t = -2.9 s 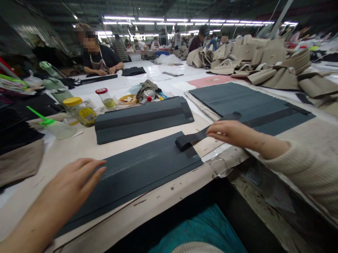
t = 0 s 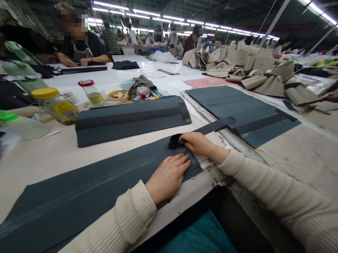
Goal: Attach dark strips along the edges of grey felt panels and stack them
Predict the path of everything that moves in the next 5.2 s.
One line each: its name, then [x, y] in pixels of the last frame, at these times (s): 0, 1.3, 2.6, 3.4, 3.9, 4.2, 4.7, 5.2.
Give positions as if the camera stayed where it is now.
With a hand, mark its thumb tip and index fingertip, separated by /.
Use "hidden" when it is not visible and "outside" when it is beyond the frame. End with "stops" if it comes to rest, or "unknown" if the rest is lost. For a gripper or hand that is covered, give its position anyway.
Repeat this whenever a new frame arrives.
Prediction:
dark fabric strip: [196, 133] [187, 126] [188, 126] [131, 155] [115, 191] [106, 198] [98, 196] [92, 199]
left hand: [183, 172]/[192, 164] [184, 169]/[190, 166] [183, 170]/[191, 166] [122, 150]/[136, 150] [73, 181]/[90, 173] [94, 187]/[97, 169] [10, 232]/[42, 198] [6, 231]/[11, 209]
right hand: [184, 143]/[180, 143] [194, 154]/[189, 153] [192, 132]/[191, 141] [155, 167]/[150, 167] [171, 162]/[167, 162] [170, 165]/[165, 162] stops

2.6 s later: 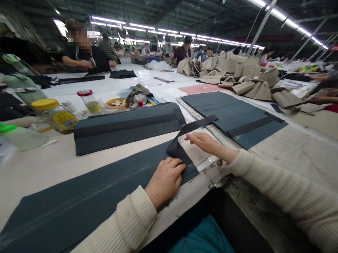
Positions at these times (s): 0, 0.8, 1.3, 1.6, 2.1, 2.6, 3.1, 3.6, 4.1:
dark fabric strip: [182, 131] [131, 159] [116, 196] [107, 202] [100, 201] [93, 205] [86, 208] [86, 208] [116, 186]
grey felt panel: [108, 190] [108, 190] [108, 190] [108, 190] [108, 190] [108, 190] [108, 190] [108, 190] [117, 195]
left hand: [180, 174]/[188, 169] [121, 156]/[135, 156] [74, 189]/[90, 181] [94, 194]/[96, 177] [10, 244]/[40, 208] [3, 245]/[7, 222] [101, 209]/[108, 183] outside/[7, 234] [30, 205]/[39, 196]
right hand: [187, 136]/[187, 145] [153, 170]/[148, 171] [169, 166]/[165, 167] [167, 169]/[162, 167] [169, 169]/[164, 165] [168, 170]/[164, 165] [170, 177]/[160, 162] [168, 182]/[159, 166] [175, 146]/[173, 142]

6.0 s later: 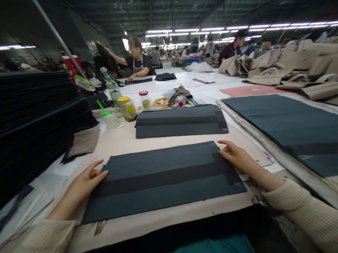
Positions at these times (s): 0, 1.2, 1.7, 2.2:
blue brush: [193, 102] [193, 102] [191, 99] [215, 72]
right hand: [220, 152]/[217, 143] [204, 101]/[206, 101] [191, 103]/[193, 102] [213, 84]/[210, 85]

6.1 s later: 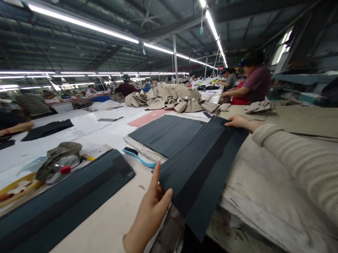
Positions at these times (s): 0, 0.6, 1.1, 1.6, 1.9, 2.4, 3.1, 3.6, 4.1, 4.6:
dark fabric strip: [203, 169] [204, 149] [205, 150] [197, 144] [200, 152] stops
grey felt panel: [203, 167] [202, 149] [203, 150] [193, 143] [198, 157] stops
grey felt panel with black backing: [66, 200] [66, 200] [66, 200] [66, 200] [66, 200] [61, 213] [59, 212] [49, 220] [49, 222] [53, 218]
left hand: [170, 188]/[155, 167] [185, 162]/[187, 161] [185, 164]/[187, 162] [182, 160]/[185, 158] [136, 179]/[140, 172] [58, 243]/[70, 222] outside/[7, 236] [74, 223]/[91, 197] [86, 202]/[97, 192] [81, 216]/[95, 203]
right hand: [223, 123]/[227, 124] [210, 122]/[212, 120] [210, 124]/[212, 123] unknown

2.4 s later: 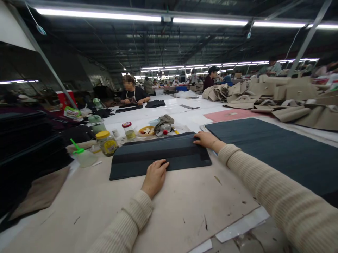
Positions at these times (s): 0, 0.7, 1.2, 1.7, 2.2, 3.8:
grey felt panel with black backing: [161, 154] [167, 152] [162, 153] [158, 154] [161, 154] [164, 214]
left hand: [164, 170]/[170, 163] [157, 165]/[155, 150] [177, 166]/[189, 157] [181, 158]/[187, 157] [178, 165]/[184, 163] outside
right hand: [194, 142]/[194, 138] [194, 186]/[190, 188] [199, 172]/[189, 165] [198, 166]/[192, 162] [201, 163]/[197, 164] [251, 216]/[228, 211]

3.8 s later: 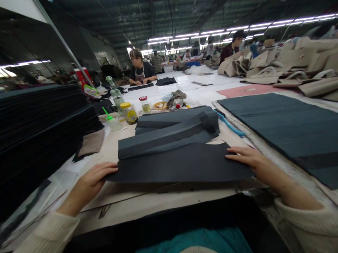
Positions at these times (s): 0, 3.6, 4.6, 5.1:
grey felt panel with black backing: [177, 164] [176, 174] [168, 175] [169, 172]
grey felt panel with dark strip: [169, 136] [174, 123] stops
left hand: [103, 177]/[116, 172] [136, 126]/[130, 116] [144, 212]/[152, 194] [141, 206]/[150, 191]
right hand: [246, 159]/[228, 157] [215, 125]/[220, 114] [199, 200]/[193, 178] [203, 191]/[199, 172]

